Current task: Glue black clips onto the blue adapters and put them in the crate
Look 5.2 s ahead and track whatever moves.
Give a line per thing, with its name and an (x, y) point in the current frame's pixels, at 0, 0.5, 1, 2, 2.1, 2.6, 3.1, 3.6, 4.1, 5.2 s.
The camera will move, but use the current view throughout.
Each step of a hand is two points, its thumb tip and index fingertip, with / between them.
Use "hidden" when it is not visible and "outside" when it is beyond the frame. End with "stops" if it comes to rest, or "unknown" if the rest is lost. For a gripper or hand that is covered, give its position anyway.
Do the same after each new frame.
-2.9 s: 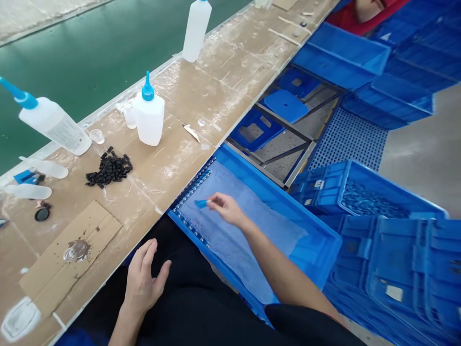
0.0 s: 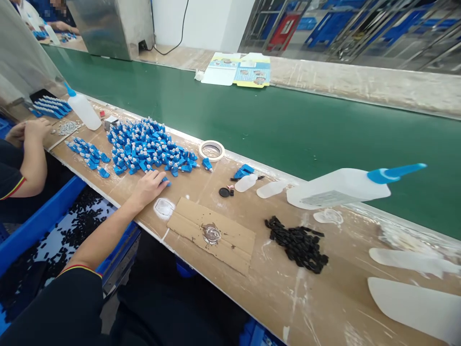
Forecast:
blue adapter with white tip: hidden (177, 230) (202, 267) (206, 267) (206, 267) (202, 269) (213, 270) (201, 266) (199, 268) (200, 264)
blue adapter with white tip: hidden (170, 238) (194, 270) (196, 268) (197, 268) (194, 271) (201, 271) (190, 268) stops
blue adapter with white tip: hidden (164, 243) (186, 274) (190, 274) (190, 273) (186, 274) (189, 270) (181, 268) stops
left hand: (168, 183)/(166, 180) (172, 219)/(178, 219) (198, 250)/(201, 244) (199, 248)/(203, 246) (199, 248)/(203, 246) (198, 248)/(201, 248) (192, 258)/(202, 238) (169, 233)/(188, 233) (185, 233)/(203, 260) (193, 245)/(205, 253)

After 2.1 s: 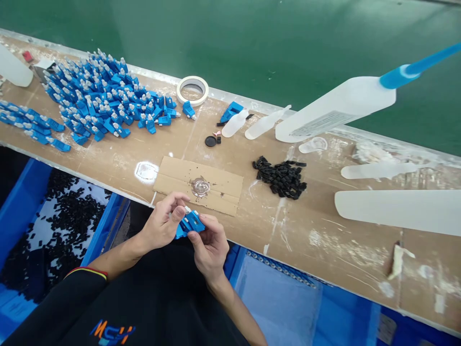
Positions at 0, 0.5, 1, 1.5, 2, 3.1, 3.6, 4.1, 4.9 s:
blue adapter with white tip: (195, 221) (191, 224) (202, 222) (190, 222) (188, 224) (189, 219) (184, 217) (195, 217) (186, 219)
blue adapter with white tip: (186, 225) (183, 227) (191, 226) (179, 227) (178, 227) (180, 225) (177, 223) (175, 220) (180, 224)
blue adapter with white tip: (179, 232) (176, 233) (177, 229) (169, 230) (169, 232) (171, 231) (168, 228) (166, 228) (175, 234)
left hand: (185, 206)/(190, 202) (184, 206)/(189, 204) (179, 219)/(188, 195) (148, 199)/(172, 193) (168, 194)/(191, 216) (179, 204)/(193, 208) (178, 206)/(188, 205) (176, 205)/(189, 200) (186, 210)/(190, 211)
right hand: (189, 232)/(197, 218) (187, 236)/(192, 223) (188, 236)/(205, 220) (181, 237)/(194, 221) (181, 238)/(187, 220) (196, 223)/(196, 222) (189, 229)/(189, 219) (197, 221)/(197, 215) (196, 220)/(190, 219)

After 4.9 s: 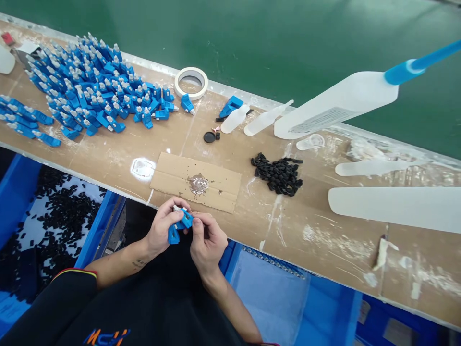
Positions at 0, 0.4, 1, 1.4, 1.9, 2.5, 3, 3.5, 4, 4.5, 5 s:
blue adapter with white tip: (184, 218) (170, 209) (171, 198) (183, 210) (175, 210) (175, 207) (172, 203) (173, 202) (189, 208) (197, 212) (192, 211)
blue adapter with white tip: (179, 224) (168, 220) (166, 214) (174, 214) hidden hidden (164, 215) (162, 217) (172, 213) (178, 214) (175, 212)
blue adapter with white tip: (173, 235) (160, 224) (158, 224) (171, 230) (167, 231) (165, 229) (155, 222) (154, 226) (164, 228) (171, 233) (170, 232)
small black clip: hidden hidden (272, 176) (238, 194) (188, 219) (189, 214) (206, 187) (202, 185) (208, 210) (203, 214) (198, 213)
left hand: (185, 209)/(188, 210) (171, 198)/(173, 200) (172, 201)/(178, 189) (196, 223)/(194, 207) (189, 221)/(183, 206) (192, 222)/(187, 209) (172, 202)/(182, 200) (172, 202)/(180, 195) (186, 205)/(196, 198) (196, 211)/(202, 200) (196, 209)/(196, 208)
right hand: (194, 219)/(188, 218) (280, 195)/(272, 190) (273, 178)/(270, 173) (194, 230)/(188, 230) (188, 226)/(185, 224) (192, 222)/(196, 210) (206, 195)/(213, 181) (206, 187)/(203, 179) (208, 217)/(230, 200) (203, 221)/(205, 212) (200, 223)/(191, 218)

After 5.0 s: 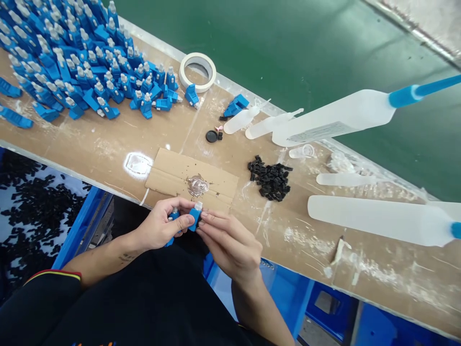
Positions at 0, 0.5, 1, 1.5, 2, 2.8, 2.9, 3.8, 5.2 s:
blue adapter with white tip: (194, 217) (210, 226) (209, 245) (286, 280) (285, 260) hidden hidden hidden hidden
blue adapter with white tip: (175, 217) (188, 228) (198, 259) (208, 288) (198, 283) (180, 240) (173, 235) (199, 228) (168, 211)
blue adapter with white tip: (169, 240) (180, 259) (189, 277) (198, 293) (190, 283) (170, 249) (164, 244) (190, 223) (152, 225)
small black clip: hidden hidden hidden hidden hidden hidden (284, 190) (228, 224) (206, 186)
left hand: (201, 217)/(196, 212) (214, 239)/(206, 223) (199, 249)/(206, 249) (219, 301)/(215, 276) (207, 294)/(207, 270) (177, 234)/(175, 226) (167, 228)/(171, 219) (218, 224)/(208, 227) (170, 213)/(177, 201)
right hand: (201, 229)/(195, 227) (213, 231)/(220, 217) (221, 250)/(211, 240) (298, 281)/(289, 283) (295, 259)/(291, 259) (289, 193)/(280, 186) (287, 192)/(278, 187) (224, 229)/(233, 227) (210, 187)/(208, 186)

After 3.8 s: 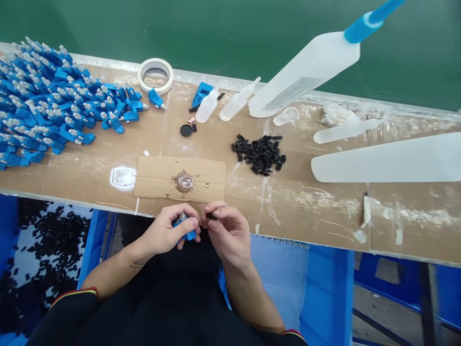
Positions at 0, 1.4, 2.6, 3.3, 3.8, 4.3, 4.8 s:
blue adapter with white tip: (187, 227) (156, 218) (181, 220) (179, 224) (184, 234) (186, 228) (187, 243)
blue adapter with white tip: (177, 224) (143, 234) (163, 234) (160, 228) (164, 231) hidden hidden
small black clip: (211, 216) (187, 184) (190, 222) (185, 226) hidden hidden hidden
left hand: (201, 219)/(198, 223) (156, 219)/(163, 205) (178, 220)/(190, 207) (183, 226)/(185, 217) (184, 230)/(180, 218) (191, 239)/(190, 230) (189, 250)/(188, 245)
right hand: (210, 222)/(215, 218) (191, 185)/(190, 183) (189, 228)/(192, 227) (191, 230)/(177, 231) (185, 238)/(179, 220) (189, 234)/(193, 224) (191, 253)/(193, 237)

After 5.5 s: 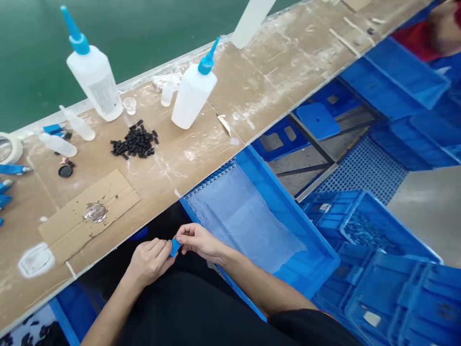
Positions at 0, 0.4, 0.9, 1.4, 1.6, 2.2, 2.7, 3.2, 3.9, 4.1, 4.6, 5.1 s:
blue adapter with white tip: (174, 247) (243, 166) (240, 162) hidden hidden hidden hidden hidden hidden hidden hidden hidden
blue adapter with white tip: hidden (146, 252) (148, 261) (146, 271) (146, 270) (98, 284) (94, 260) (81, 280) (83, 291) (77, 289) (85, 265) (93, 261)
small black clip: hidden hidden hidden hidden hidden (149, 165) (127, 204) (91, 268) (88, 230) (89, 229) (95, 247) (98, 258)
left hand: (174, 250)/(177, 244) (158, 239)/(158, 244) (161, 248)/(159, 256) (152, 278)/(153, 249) (148, 278)/(153, 256) (108, 283)/(109, 273) (97, 247)/(113, 241) (83, 279)/(102, 261) (86, 294)/(80, 264) (79, 294)/(71, 270) (77, 273)/(83, 254) (86, 268)/(92, 251)
right hand: (174, 238)/(176, 242) (246, 165)/(248, 168) (241, 157)/(241, 161) (252, 156)/(243, 162) (183, 169)/(181, 167) (151, 163)/(153, 164) (110, 244)/(100, 251) (98, 268)/(88, 271) (87, 233)/(89, 228) (88, 230)/(92, 227) (95, 256)/(100, 238) (104, 261)/(95, 266)

